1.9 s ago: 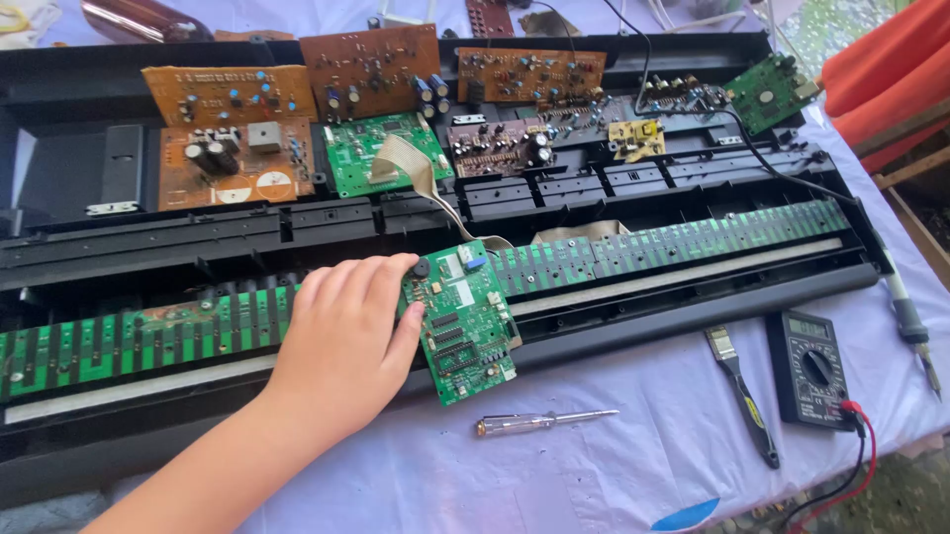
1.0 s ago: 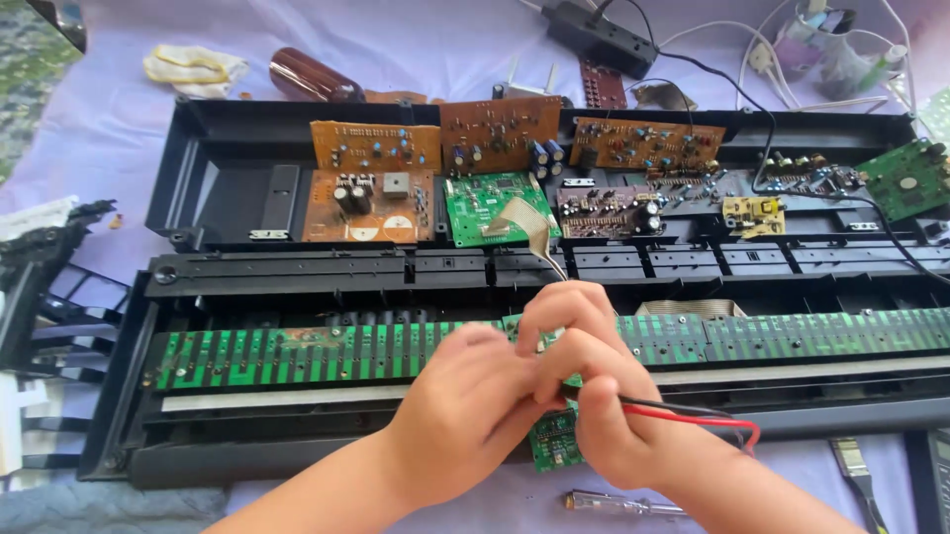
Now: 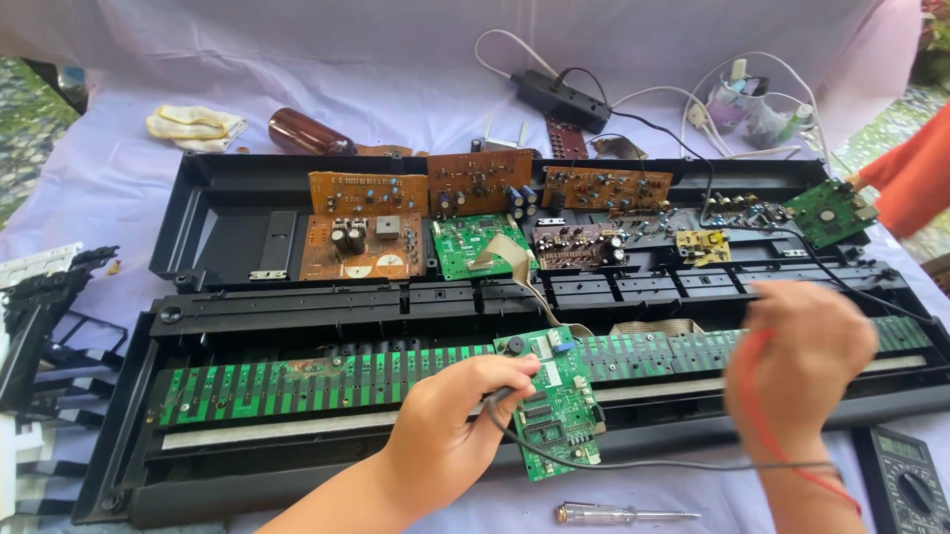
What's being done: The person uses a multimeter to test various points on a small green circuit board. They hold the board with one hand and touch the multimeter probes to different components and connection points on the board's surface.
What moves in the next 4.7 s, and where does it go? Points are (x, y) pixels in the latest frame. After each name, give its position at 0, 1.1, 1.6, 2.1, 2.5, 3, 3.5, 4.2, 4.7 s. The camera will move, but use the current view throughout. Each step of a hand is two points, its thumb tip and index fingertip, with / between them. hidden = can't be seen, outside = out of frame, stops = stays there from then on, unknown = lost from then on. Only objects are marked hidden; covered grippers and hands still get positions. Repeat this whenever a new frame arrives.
red multimeter probe: (760, 338) (608, 316) (601, 309) (601, 319) stops
black multimeter probe: (502, 393) (486, 344) (482, 345) (484, 347) (482, 350) (475, 344) stops
left hand: (520, 395)/(524, 390) (502, 344)/(512, 342) (498, 344)/(511, 347) (500, 346)/(515, 347) (496, 348)/(507, 347) (488, 341)/(499, 342) (485, 337)/(495, 335) stops
right hand: (780, 318)/(750, 290) (612, 279)/(595, 325) (604, 274)/(585, 316) (604, 287)/(586, 331) (608, 286)/(588, 330) (606, 292)/(589, 332) stops

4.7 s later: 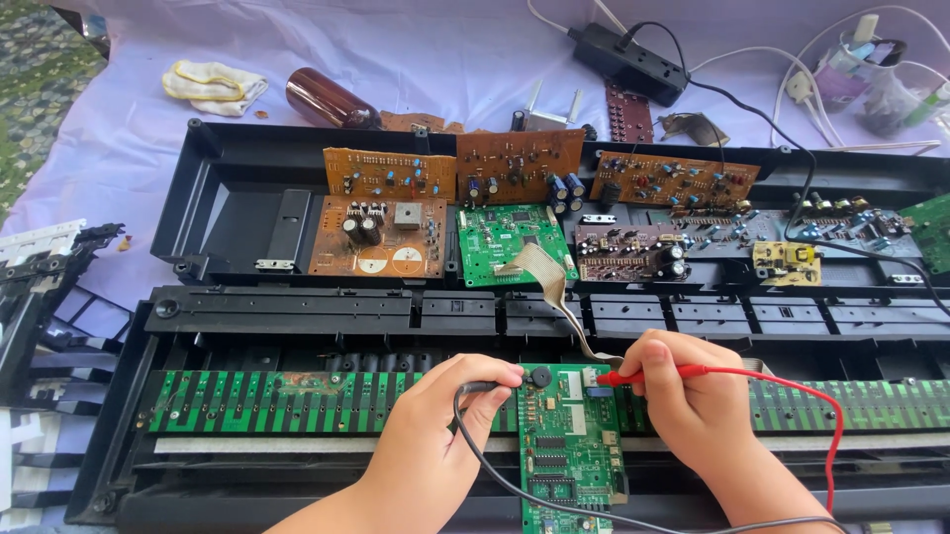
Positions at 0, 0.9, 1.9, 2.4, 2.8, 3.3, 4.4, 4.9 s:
red multimeter probe: (647, 375) (644, 368) (651, 368) (655, 363) (661, 360) (633, 377) (611, 397) (608, 394)
left hand: (499, 387)/(516, 382) (501, 389)/(518, 387) (501, 394)/(517, 389) (502, 393)/(518, 388) (502, 391)/(519, 389) (514, 406)/(523, 401) stops
right hand: (655, 341)/(629, 379) (639, 339)/(622, 375) (644, 335)/(620, 370) (653, 330)/(627, 364) (664, 323)/(633, 363) (618, 350)/(605, 379) (588, 386)/(590, 394) (588, 381)/(587, 390)

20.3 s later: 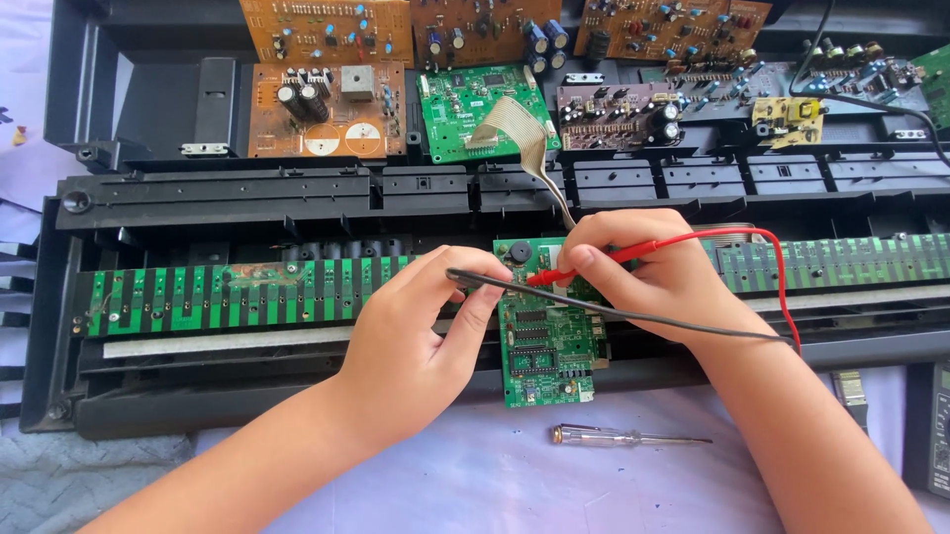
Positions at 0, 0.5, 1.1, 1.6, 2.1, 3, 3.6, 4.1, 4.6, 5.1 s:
right hand: (570, 246)/(566, 270) (564, 259)/(564, 280) (568, 254)/(565, 275) (571, 247)/(566, 274) (563, 265)/(562, 288) (580, 245)/(568, 273) (573, 252)/(566, 272) (591, 247)/(576, 269) (592, 230)/(585, 258) (583, 239)/(581, 259)

